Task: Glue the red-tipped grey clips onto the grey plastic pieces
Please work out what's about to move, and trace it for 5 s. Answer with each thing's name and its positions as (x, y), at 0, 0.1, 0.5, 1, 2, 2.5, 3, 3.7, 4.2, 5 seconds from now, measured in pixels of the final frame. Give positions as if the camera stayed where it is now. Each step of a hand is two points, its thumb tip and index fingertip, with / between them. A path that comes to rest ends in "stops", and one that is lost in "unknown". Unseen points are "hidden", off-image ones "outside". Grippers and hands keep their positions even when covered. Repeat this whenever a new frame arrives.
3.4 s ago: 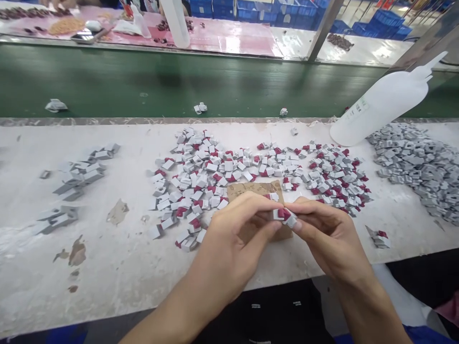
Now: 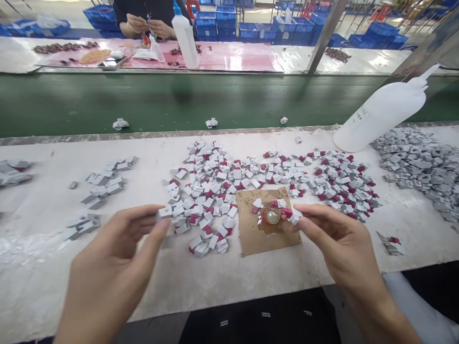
grey plastic piece: hidden hidden (281, 217) (245, 176) (250, 117) (214, 122) stops
red-tipped grey clip: (292, 216) (292, 215) (297, 219) (253, 182) (254, 117) (219, 120) stops
grey plastic piece: hidden hidden hidden hidden hidden (68, 203) (139, 207) (159, 216) (185, 216) (277, 214)
red-tipped grey clip: (284, 119) (284, 119) (284, 119) (284, 119) (308, 223) (301, 225) (292, 227) (281, 220) (290, 216) (284, 219)
right hand: (294, 217)/(291, 210) (296, 215)/(292, 207) (298, 216)/(294, 208) (258, 171)/(251, 161) (310, 233)/(303, 221) unknown

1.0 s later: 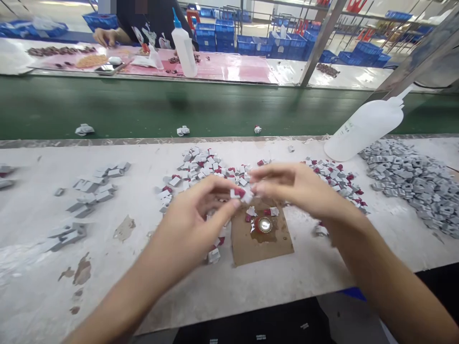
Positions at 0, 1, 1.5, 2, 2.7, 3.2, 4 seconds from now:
grey plastic piece: (235, 194) (245, 128) (209, 134) stops
red-tipped grey clip: (245, 195) (248, 128) (214, 133) stops
grey plastic piece: hidden hidden (54, 212) (130, 217) (151, 225) (178, 225) (268, 226)
red-tipped grey clip: (257, 129) (300, 232) (293, 234) (284, 236) (273, 229) (282, 226) (275, 229)
left hand: (242, 195)/(240, 191) (247, 135)/(241, 127) (88, 206)/(81, 198) (142, 212)/(146, 208) (146, 228)/(150, 223) unknown
right hand: (252, 180)/(245, 170) (302, 241)/(296, 229) unknown

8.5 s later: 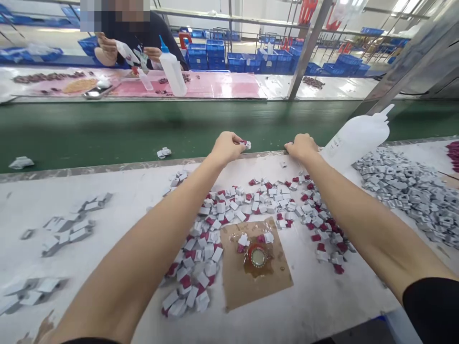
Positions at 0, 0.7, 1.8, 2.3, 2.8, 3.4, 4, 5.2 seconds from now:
grey plastic piece: (244, 145) hidden (173, 183) stops
red-tipped grey clip: (248, 144) hidden (184, 174) stops
grey plastic piece: hidden hidden (36, 313) (104, 284) (158, 294) (243, 275) (274, 278) (236, 147)
red-tipped grey clip: (289, 145) (284, 164) hidden (273, 279) (264, 278) (266, 282) (289, 290) (238, 146)
red-tipped grey clip: hidden hidden hidden (299, 181) (299, 181) (299, 181) (299, 181) (272, 152)
left hand: (246, 150)/(244, 146) (245, 151)/(248, 148) (68, 290)/(65, 282) (116, 287)/(114, 274) (163, 307)/(159, 284) (252, 271)/(250, 260) (287, 273)/(285, 261) (239, 151)/(234, 146)
right hand: (281, 140)/(287, 137) (277, 166)/(273, 158) unknown

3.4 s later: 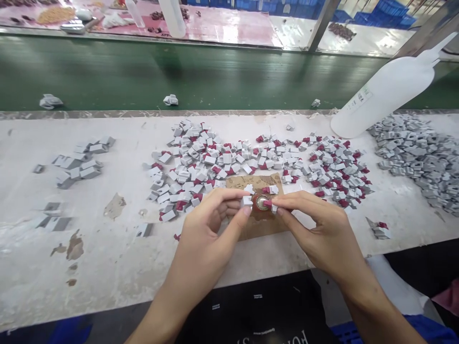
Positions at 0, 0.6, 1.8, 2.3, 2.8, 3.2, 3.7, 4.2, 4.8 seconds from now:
grey plastic piece: (247, 201) (280, 201) (241, 101) (24, 80) stops
red-tipped grey clip: (270, 204) (296, 204) (244, 100) (33, 77) stops
grey plastic piece: hidden hidden hidden hidden (34, 243) (101, 220) (131, 217) (174, 213) (265, 211)
red-tipped grey clip: (316, 103) (316, 103) (280, 102) (288, 153) (297, 223) (296, 218) (265, 210) (267, 210) (284, 211)
left hand: (254, 205)/(252, 198) (290, 204)/(288, 197) (244, 106)/(239, 100) (166, 188)/(169, 171) (62, 229)/(50, 229) (92, 232)/(91, 227) unknown
right hand: (280, 208)/(269, 208) (297, 204)/(292, 194) (279, 110)/(272, 107) unknown

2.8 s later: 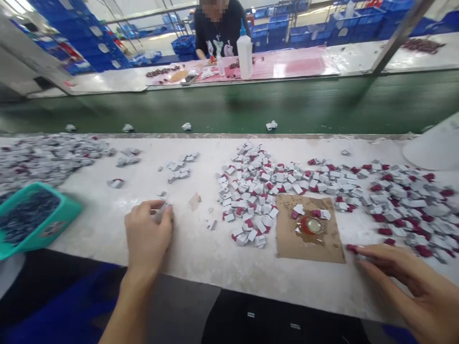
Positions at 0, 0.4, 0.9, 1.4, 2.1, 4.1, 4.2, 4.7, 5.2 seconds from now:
grey plastic piece: (159, 212) (187, 206) (209, 209) (244, 212) (342, 225) (278, 127) stops
red-tipped grey clip: (356, 251) (356, 245) (328, 227) (333, 227) (358, 230) (283, 125) stops
grey plastic piece: hidden hidden hidden hidden hidden (185, 179) (196, 184) (240, 202) (343, 220)
red-tipped grey clip: hidden (403, 137) (403, 137) (403, 137) (403, 137) hidden (342, 227) (328, 226) (371, 227)
left hand: (172, 207)/(166, 205) (184, 213)/(182, 209) unknown
right hand: (361, 264)/(357, 253) (363, 253)/(357, 245) (335, 233)/(327, 225) (336, 232)/(330, 224) (358, 234)/(353, 223) unknown

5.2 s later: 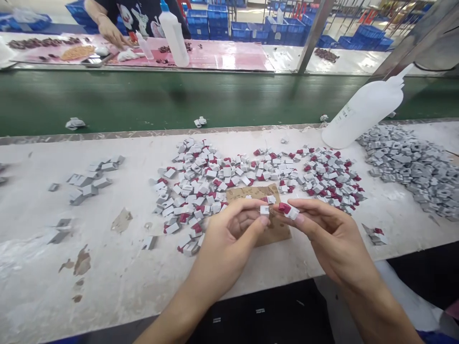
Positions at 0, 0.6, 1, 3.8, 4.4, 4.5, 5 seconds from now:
grey plastic piece: (264, 210) (276, 212) (258, 199) (192, 125) stops
red-tipped grey clip: (289, 210) (289, 214) (274, 197) (196, 123) stops
grey plastic piece: hidden hidden hidden hidden (269, 213) (269, 213) (260, 169)
red-tipped grey clip: (324, 118) (324, 118) (324, 118) (267, 214) (285, 214) (283, 216) (270, 169)
left hand: (273, 216)/(272, 209) (287, 215)/(288, 214) (267, 196)/(267, 198) unknown
right hand: (292, 213)/(287, 204) (287, 218)/(282, 207) (276, 195)/(265, 185) (279, 217)/(270, 214) (292, 216)/(289, 207) (288, 218)/(284, 211) (277, 169)/(271, 156)

